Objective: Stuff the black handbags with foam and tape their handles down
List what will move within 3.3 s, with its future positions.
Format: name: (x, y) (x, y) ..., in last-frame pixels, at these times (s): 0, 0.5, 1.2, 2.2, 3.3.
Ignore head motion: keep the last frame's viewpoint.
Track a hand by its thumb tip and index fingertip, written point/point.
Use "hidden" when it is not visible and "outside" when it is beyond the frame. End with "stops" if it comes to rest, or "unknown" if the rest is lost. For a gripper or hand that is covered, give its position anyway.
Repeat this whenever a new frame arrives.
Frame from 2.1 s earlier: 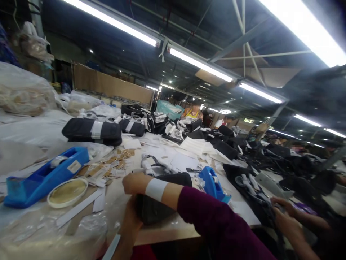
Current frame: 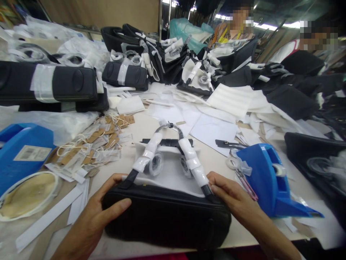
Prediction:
black handbag with wrapped handles: (168, 209) (159, 214) (160, 214) (163, 209) (172, 204)
left hand: (130, 195)/(128, 180) (127, 204)/(120, 182) (132, 209)/(128, 188) (114, 178)/(123, 169) (139, 166)/(139, 162)
right hand: (209, 185)/(211, 196) (173, 187)/(165, 195) (159, 180)/(154, 186) (203, 156)/(194, 147) (194, 161)/(196, 149)

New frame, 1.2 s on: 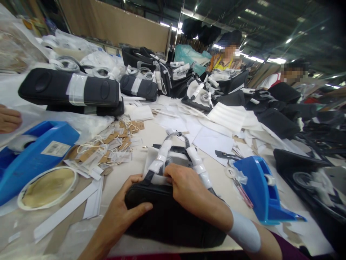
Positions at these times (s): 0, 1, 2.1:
black handbag with wrapped handles: (172, 209) (175, 205) (178, 205)
left hand: (152, 200)/(145, 184) (136, 174)/(140, 168) (151, 167)/(150, 165)
right hand: (172, 179)/(167, 184) (208, 161)/(201, 153) (199, 166)/(199, 156)

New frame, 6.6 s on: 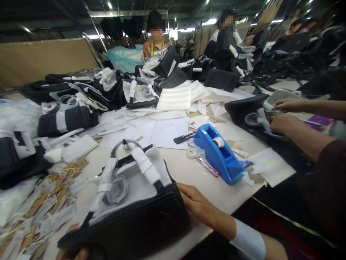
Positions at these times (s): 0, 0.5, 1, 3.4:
black handbag with wrapped handles: (132, 220) (132, 228) (130, 228) (137, 212)
right hand: (176, 196)/(174, 203) (169, 207)/(167, 188) (166, 196)/(168, 187) (140, 171)/(145, 170)

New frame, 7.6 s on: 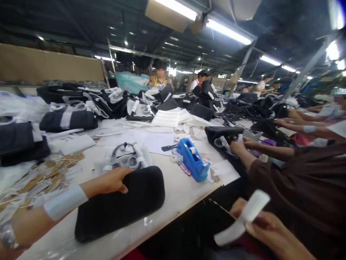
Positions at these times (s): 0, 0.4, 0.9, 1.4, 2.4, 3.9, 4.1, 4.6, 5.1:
black handbag with wrapped handles: (122, 199) (127, 192) (125, 194) (125, 197) (124, 194) (120, 207) (119, 207) (128, 199) (124, 199)
white foam strip: (243, 219) (174, 151) (168, 160) (160, 159) hidden hidden hidden hidden hidden
left hand: (123, 190)/(132, 176) (122, 191)/(132, 182) (122, 192)/(133, 182) (122, 192)/(131, 182) (122, 193)/(126, 184) (120, 162)/(121, 166) (119, 162)/(120, 164) (125, 157)/(126, 160) (121, 156)/(126, 154)
right hand: (235, 199)/(231, 195) (175, 147)/(186, 140) (165, 157)/(173, 155) (155, 161)/(161, 160) unknown

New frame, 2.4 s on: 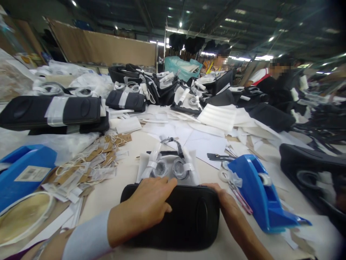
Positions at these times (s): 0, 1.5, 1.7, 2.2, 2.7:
black handbag with wrapped handles: (170, 209) (161, 220) (159, 216) (168, 208) (166, 209)
left hand: (168, 208)/(172, 195) (166, 160)/(166, 164) (164, 158)/(164, 160) (169, 152)/(168, 155) (167, 152)/(172, 151)

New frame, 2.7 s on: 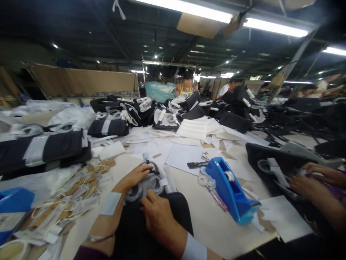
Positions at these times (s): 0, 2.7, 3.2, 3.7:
black handbag with wrapped handles: (150, 225) hidden (160, 209) (168, 223)

